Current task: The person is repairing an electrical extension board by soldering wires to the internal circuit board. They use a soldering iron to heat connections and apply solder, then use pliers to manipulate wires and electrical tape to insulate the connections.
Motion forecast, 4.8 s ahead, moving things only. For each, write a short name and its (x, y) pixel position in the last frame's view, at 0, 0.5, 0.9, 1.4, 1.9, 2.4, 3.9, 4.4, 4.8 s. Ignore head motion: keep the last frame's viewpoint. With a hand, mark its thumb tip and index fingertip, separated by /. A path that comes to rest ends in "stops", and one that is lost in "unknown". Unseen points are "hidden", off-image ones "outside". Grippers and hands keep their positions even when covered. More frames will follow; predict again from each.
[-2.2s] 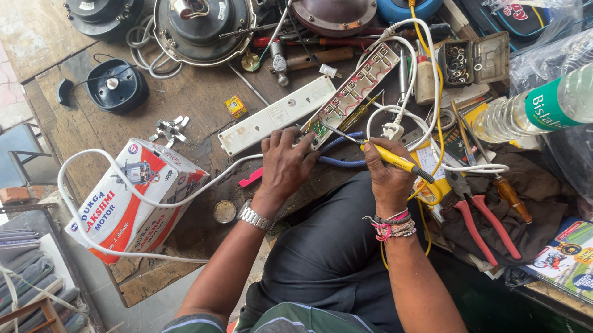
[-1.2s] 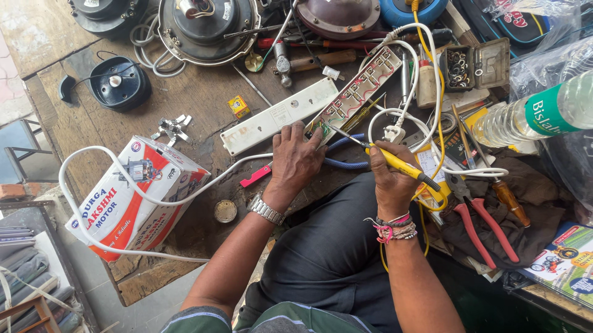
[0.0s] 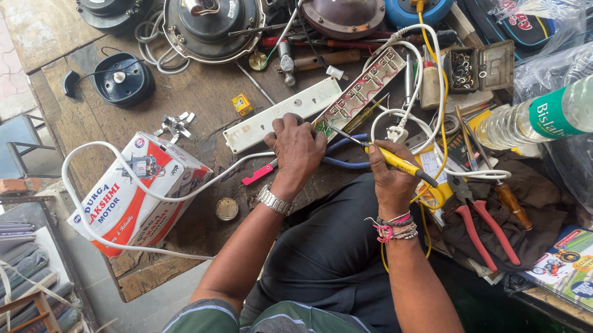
yellow soldering iron: (390, 157) (391, 158) (391, 158) (401, 160) (408, 159) (409, 159) (413, 156) stops
right hand: (370, 148)/(375, 143) (371, 147)/(377, 143) (370, 148)/(376, 143) (386, 149)/(391, 145) (398, 148)/(401, 144) (399, 147)/(402, 143) (404, 145)/(407, 142) stops

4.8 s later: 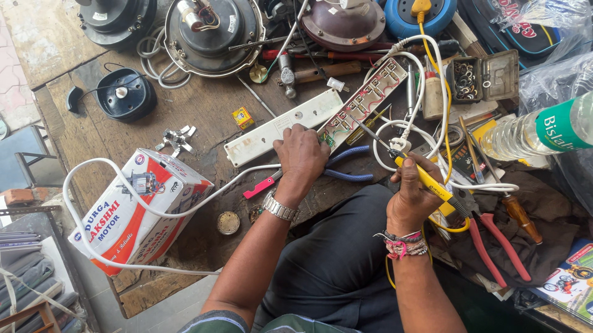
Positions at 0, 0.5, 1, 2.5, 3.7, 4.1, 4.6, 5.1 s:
yellow soldering iron: (417, 171) (417, 171) (415, 171) (394, 172) (423, 171) stops
left hand: (325, 145)/(314, 145) (324, 144)/(315, 146) (324, 145)/(315, 146) (321, 143)/(313, 145) (323, 142)/(313, 143) (322, 141)/(313, 143) (242, 219)/(231, 206) (333, 170)/(313, 140)
right hand: (409, 160)/(412, 156) (408, 160)/(411, 157) (408, 161)/(410, 157) (375, 161)/(379, 157) (421, 159)/(421, 158) stops

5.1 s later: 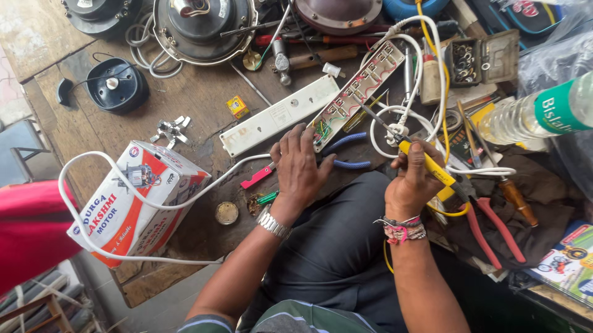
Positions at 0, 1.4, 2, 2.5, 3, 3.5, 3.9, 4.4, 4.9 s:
yellow soldering iron: (420, 157) (400, 147) (322, 123) (307, 121) (304, 120) (308, 119) (398, 146) (410, 153) (403, 164)
left hand: (332, 157)/(311, 127) (332, 175)/(339, 164) (332, 193)/(333, 179) (332, 195)/(326, 190) (334, 194)/(328, 190) (334, 195)/(326, 190) (309, 142)/(304, 132) (319, 135)/(317, 129) (317, 134)/(314, 130)
right hand: (418, 145)/(417, 143) (390, 134)/(393, 128) (305, 123)/(310, 111) (288, 122)/(294, 105) (285, 123)/(292, 105) (289, 122)/(295, 105) (393, 135)/(395, 128) (403, 142)/(407, 136) (390, 151)/(394, 146)

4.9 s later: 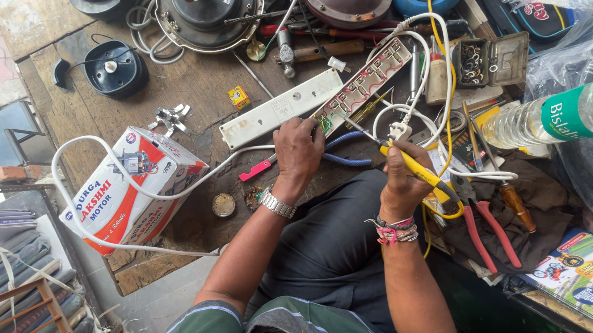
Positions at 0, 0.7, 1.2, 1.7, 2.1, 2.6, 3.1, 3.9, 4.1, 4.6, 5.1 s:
yellow soldering iron: (405, 161) (396, 157) (392, 155) (395, 156) (393, 156) (392, 156) (391, 156) (391, 155) (392, 155) (402, 158) (420, 158)
left hand: (319, 130)/(316, 125) (321, 125)/(317, 120) (321, 123)/(317, 120) (321, 123)/(316, 120) (321, 123)/(315, 123) (319, 123)/(316, 121) (313, 127)/(308, 126) (318, 124)/(314, 117) (319, 125)/(311, 115) stops
right hand: (393, 148)/(397, 143) (378, 144)/(382, 139) (372, 141)/(376, 137) (376, 142)/(380, 137) (374, 142)/(378, 137) (372, 142)/(375, 139) (371, 142)/(375, 139) (371, 142)/(375, 139) (372, 141)/(376, 139) (389, 146)/(393, 140) (412, 144)/(412, 141)

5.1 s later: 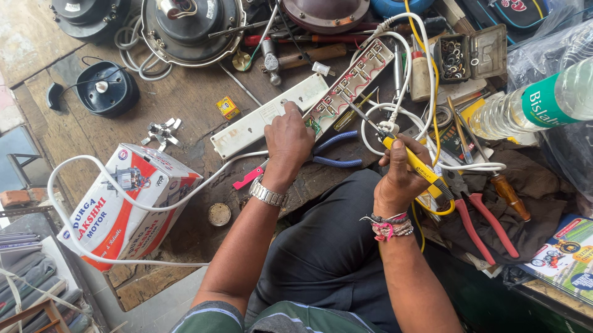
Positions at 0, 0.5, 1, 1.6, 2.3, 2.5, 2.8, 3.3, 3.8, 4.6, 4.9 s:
yellow soldering iron: (408, 155) (408, 154) (409, 153) (410, 154) (408, 155) (407, 153) (407, 154) (396, 156) (387, 156) (390, 156) (393, 157)
left hand: (305, 127)/(296, 117) (308, 128)/(296, 116) (308, 130)/(299, 117) (299, 146)/(298, 140) (321, 195)/(314, 192) (323, 195)/(313, 194) (326, 195)/(314, 194) stops
right hand: (399, 142)/(399, 139) (403, 142)/(403, 139) (403, 143)/(404, 140) (403, 144)/(405, 141) (401, 143)/(401, 139) (401, 142)/(401, 138) (401, 144)/(404, 140) (384, 146)/(386, 143) (370, 146)/(374, 141) (374, 146)/(377, 142) (376, 145)/(381, 140)

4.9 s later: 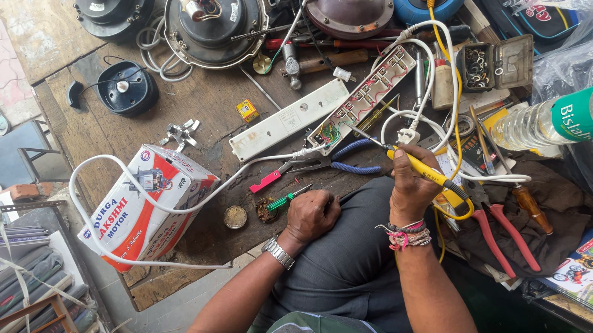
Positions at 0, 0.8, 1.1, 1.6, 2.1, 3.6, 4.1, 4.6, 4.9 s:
yellow soldering iron: (414, 164) (416, 164) (416, 163) (414, 164) (407, 163) stops
left hand: (340, 200)/(329, 202) (340, 198)/(329, 199) (325, 132)/(325, 125) (331, 117)/(336, 115) (333, 114)/(329, 119) (332, 115)/(330, 119) stops
right hand: (398, 151)/(402, 147) (401, 150)/(405, 146) (402, 149)/(406, 145) (397, 151)/(402, 147) (388, 151)/(391, 147) (382, 151)/(385, 146) (378, 151)/(382, 147) (384, 153)/(388, 147) (383, 153)/(387, 147)

